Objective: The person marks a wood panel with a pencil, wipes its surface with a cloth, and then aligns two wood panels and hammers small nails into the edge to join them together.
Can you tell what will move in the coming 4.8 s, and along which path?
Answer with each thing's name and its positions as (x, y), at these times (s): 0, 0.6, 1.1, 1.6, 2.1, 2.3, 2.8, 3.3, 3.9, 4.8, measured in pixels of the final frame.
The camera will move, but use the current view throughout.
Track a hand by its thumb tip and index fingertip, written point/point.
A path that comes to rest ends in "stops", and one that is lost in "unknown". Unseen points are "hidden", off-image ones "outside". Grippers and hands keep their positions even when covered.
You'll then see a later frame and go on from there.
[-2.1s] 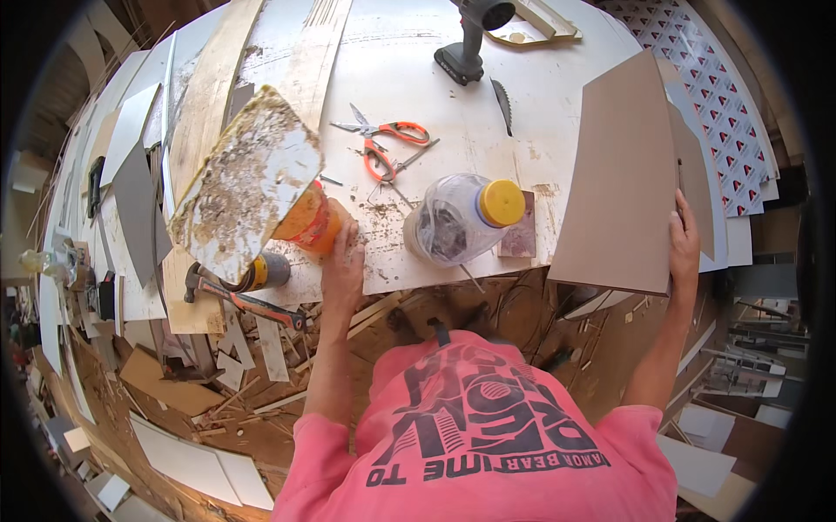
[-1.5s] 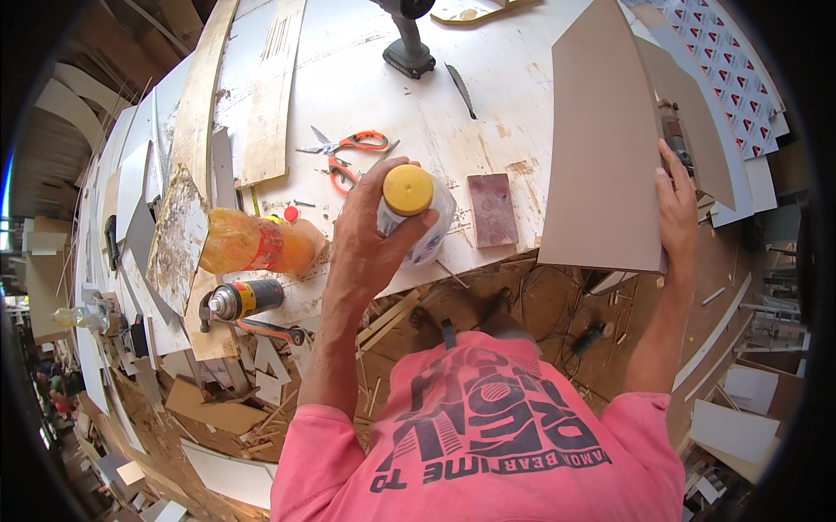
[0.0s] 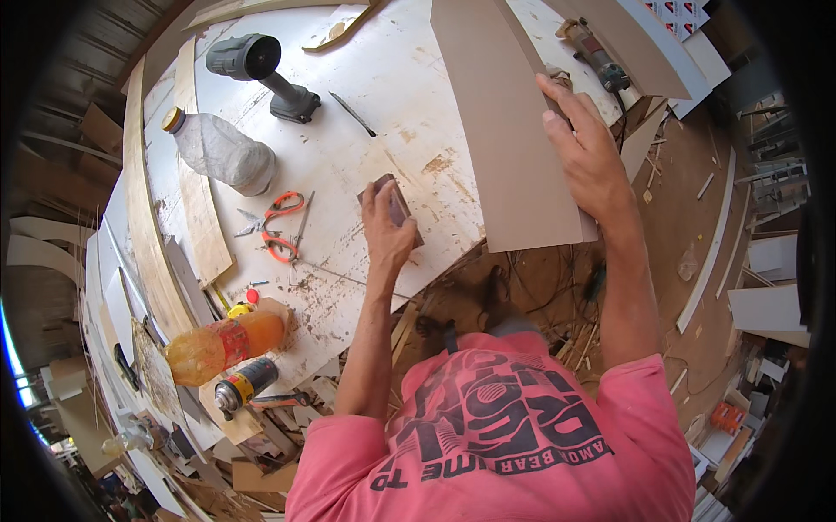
brown laminated wood panel: (509, 124) (499, 104) (522, 73) (550, 63) (520, 44) (493, 48) (490, 42) (508, 55) (539, 72) outside
orange-handled scissors: (272, 227) (271, 224) (268, 222) (299, 144) (565, 68) (587, 65) (665, 86) (589, 84) (648, 209) (672, 192)
maroon sanding block: (393, 211) (378, 261) stops
left hand: (404, 219)/(387, 182) (282, 246)/(263, 246) (266, 249)/(260, 241) (302, 217)/(277, 189) (531, 125)/(527, 94) (522, 144)/(521, 101) (535, 146)/(512, 88) (490, 138)/(532, 114) (541, 133)/(559, 103) unknown
right hand: (552, 113)/(544, 81) (554, 119)/(545, 85) (517, 126)/(518, 84) (519, 133)/(516, 83) (579, 74)/(535, 52) (592, 57)/(560, 41) (647, 58)/(640, 41) (574, 63)/(552, 62) (644, 187)/(632, 176) (669, 168)/(657, 159)

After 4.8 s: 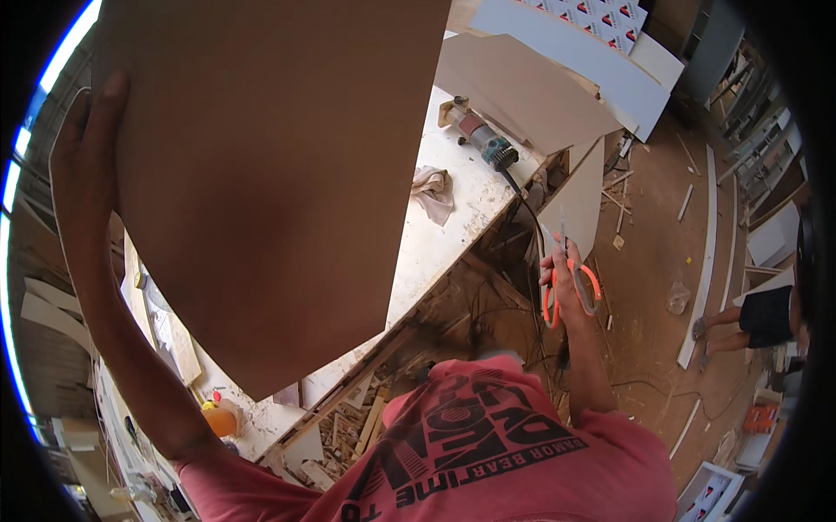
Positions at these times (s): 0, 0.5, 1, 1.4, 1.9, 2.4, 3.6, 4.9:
brown laminated wood panel: (274, 183) (302, 191) (331, 216) (330, 204) (318, 210) (314, 215) (303, 267) (278, 303)
orange-handled scissors: (570, 274) (539, 208) (498, 133) (407, 73) (389, 75) (359, 149) (341, 131) (290, 415)
left hand: (117, 72)/(113, 102) (264, 141)/(231, 161) (332, 139)/(314, 146) (313, 211)/(294, 201) (304, 222)/(287, 205) (301, 221)/(283, 204) (275, 406)/(254, 387) (285, 396)/(270, 378)
right hand: (560, 247)/(554, 236) (525, 186)/(515, 185) (475, 122)/(465, 117) (381, 80)/(377, 78) (374, 81)/(367, 76) (348, 152)/(329, 142) (333, 145)/(318, 132) (286, 400)/(250, 372)

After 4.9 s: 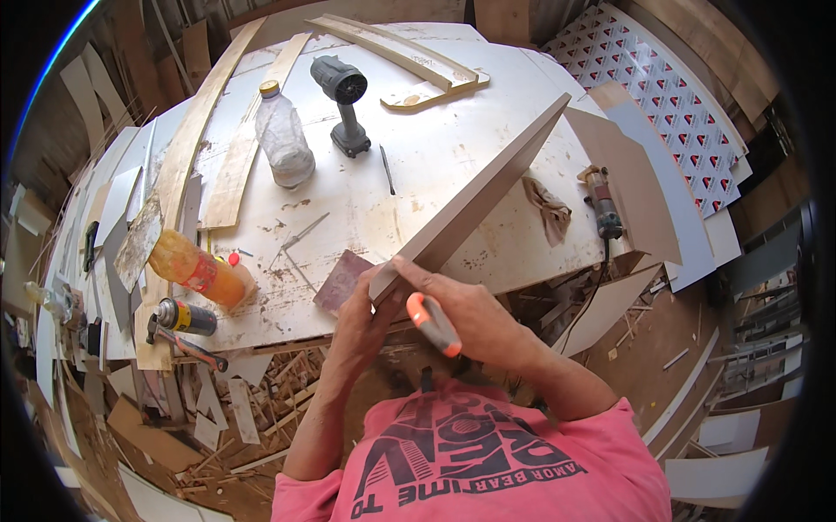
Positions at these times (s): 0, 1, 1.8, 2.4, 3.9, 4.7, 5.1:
brown laminated wood panel: (470, 209) (472, 210) (461, 216) (469, 214) (462, 267) stops
orange-handled scissors: (425, 313) (423, 344) (530, 182) (404, 347) hidden (453, 147) (451, 145)
left hand: (397, 295)/(387, 269) (401, 298)/(390, 263) (388, 285)/(376, 255) (416, 295)/(406, 265) (400, 267)/(393, 248) (403, 271)/(400, 267) (411, 269)/(407, 260)
right hand: (431, 295)/(413, 246) (413, 343)/(389, 294) (510, 192)/(502, 161) (407, 340)/(380, 288) (477, 159)/(457, 132) (440, 171)/(408, 149) (448, 158)/(417, 136)

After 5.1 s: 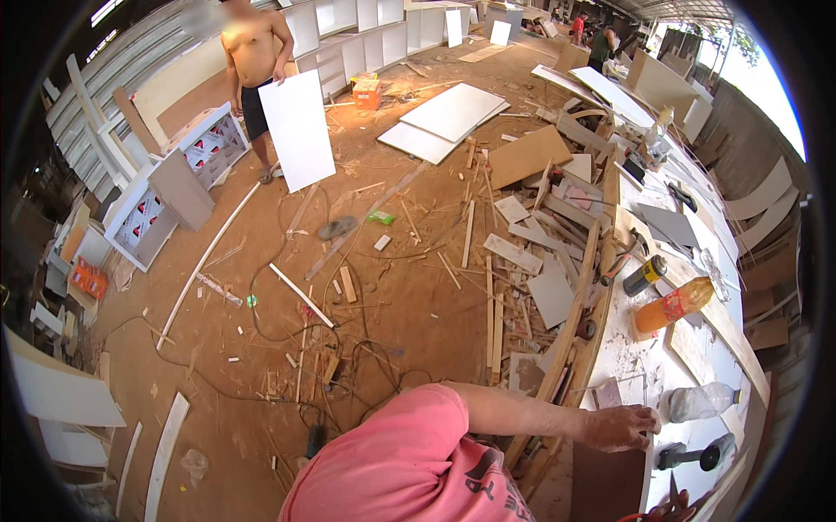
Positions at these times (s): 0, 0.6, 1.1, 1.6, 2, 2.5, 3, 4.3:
orange-handled scissors: (671, 502) (676, 491) (658, 490) (657, 486) (653, 490) (648, 493) (645, 495) (654, 491)
left hand: (633, 449)/(645, 447) (629, 449)/(641, 447) (633, 448)/(642, 446) (632, 453)/(655, 442) (630, 468)/(655, 462) (634, 469)/(656, 462) outside outside
right hand: (666, 498)/(687, 480) (659, 493)/(680, 472) (657, 493)/(679, 472) (665, 478)/(681, 460) (663, 479)/(678, 460) (660, 488)/(676, 470) (660, 486)/(676, 468) (662, 482)/(678, 462)

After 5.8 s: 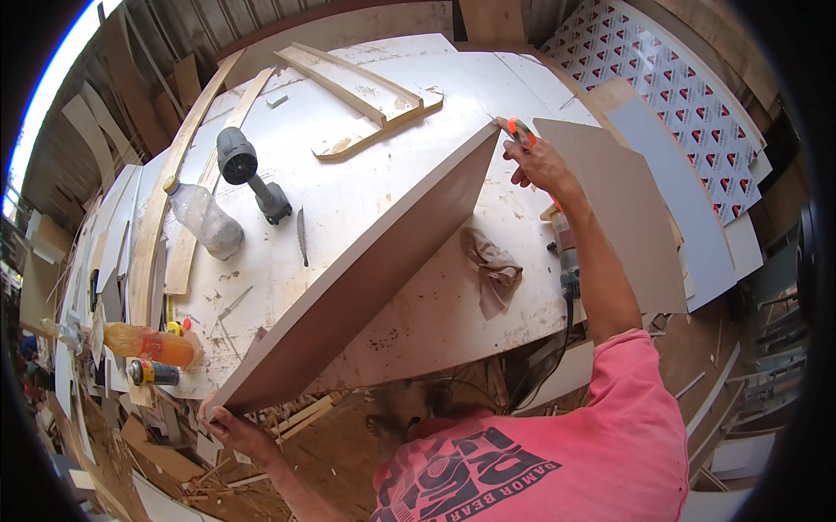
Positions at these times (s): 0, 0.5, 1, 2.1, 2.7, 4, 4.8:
brown laminated wood panel: (372, 274) (372, 272) (360, 286) (307, 321) (305, 312) (280, 100) (278, 162)
orange-handled scissors: (519, 136) (519, 135) (434, 235) (258, 450) (438, 382) (566, 303) (760, 116)
left hand: (211, 410)/(210, 396) (210, 411)/(211, 398) (212, 411)/(211, 400) (267, 397)/(249, 380) (237, 389)/(235, 375) (236, 202)/(232, 210) (189, 257)/(179, 249)
right hand: (508, 142)/(503, 122) (509, 147)/(504, 129) (428, 239)/(403, 195) (257, 434)/(227, 385) (405, 373)/(420, 338) (540, 289)/(543, 263) (702, 18)/outside

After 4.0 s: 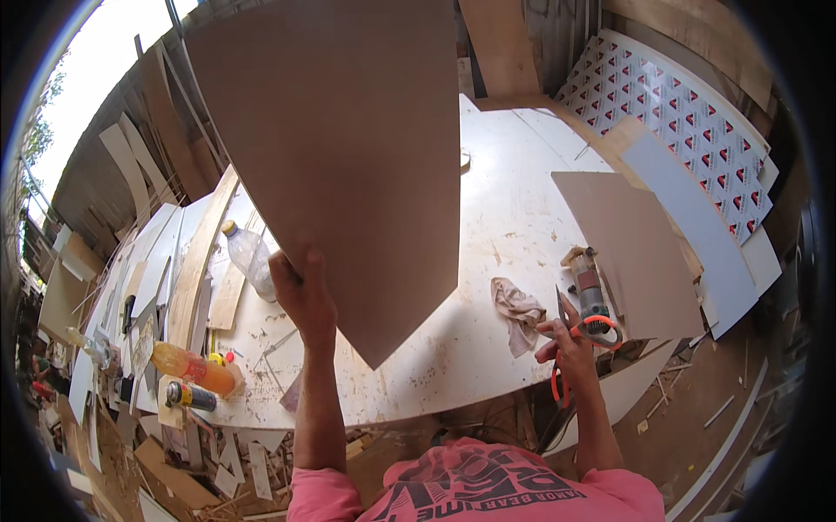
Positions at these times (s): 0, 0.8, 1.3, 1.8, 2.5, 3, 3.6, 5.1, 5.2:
brown laminated wood panel: (346, 170) (360, 220) (387, 249) (409, 257) (448, 292) (445, 316) (454, 305) (458, 296) (451, 296)
orange-handled scissors: (581, 333) (684, 149) (670, 113) (683, 127) (619, 477) outside (728, 190) (720, 186) (715, 181)
left hand: (311, 248)/(304, 255) (282, 284)/(265, 280) (310, 331)/(282, 322) (330, 345)/(298, 339) (382, 374)/(347, 358) (375, 375)/(345, 359) (372, 388)/(335, 373) (371, 389)/(331, 380) (367, 387)/(329, 377)
right hand: (558, 322)/(560, 301) (623, 104)/(609, 55) (632, 112)/(607, 65) (658, 136)/(636, 134) (492, 500)/(503, 337) outside/(511, 469) (698, 200)/(673, 139) (680, 149)/(675, 184) (675, 141)/(671, 176)

